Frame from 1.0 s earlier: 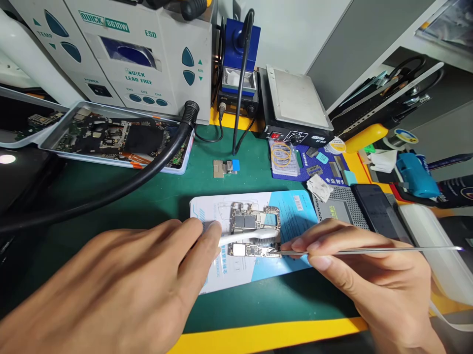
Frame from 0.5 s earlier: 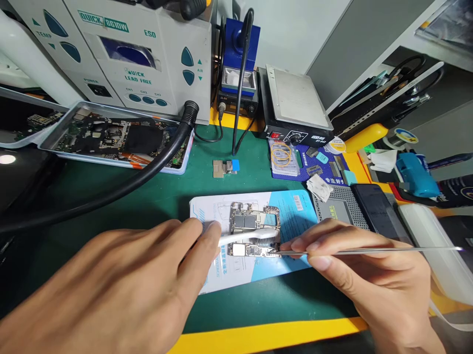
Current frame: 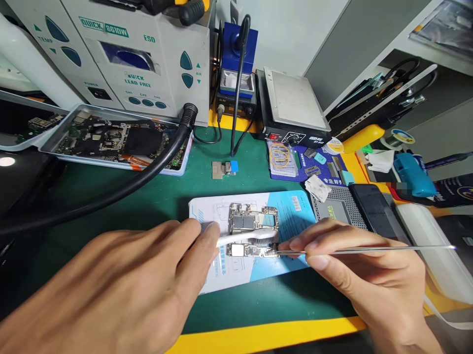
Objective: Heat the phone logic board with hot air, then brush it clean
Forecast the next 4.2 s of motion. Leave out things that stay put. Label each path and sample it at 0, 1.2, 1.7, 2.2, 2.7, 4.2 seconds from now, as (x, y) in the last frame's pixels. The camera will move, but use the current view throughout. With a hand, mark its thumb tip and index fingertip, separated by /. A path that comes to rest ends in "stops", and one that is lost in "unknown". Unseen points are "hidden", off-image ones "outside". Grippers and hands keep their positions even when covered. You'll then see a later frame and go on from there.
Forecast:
long metal tweezers: (362, 250) (337, 207) (336, 208) stops
phone logic board: (251, 228) (243, 199) (243, 198) (242, 198) (242, 199) (239, 203)
right hand: (301, 253)/(307, 264) (288, 213)/(290, 223) (284, 212)/(284, 224) (284, 212)/(284, 225) (284, 211)/(285, 226) (287, 215)/(288, 225)

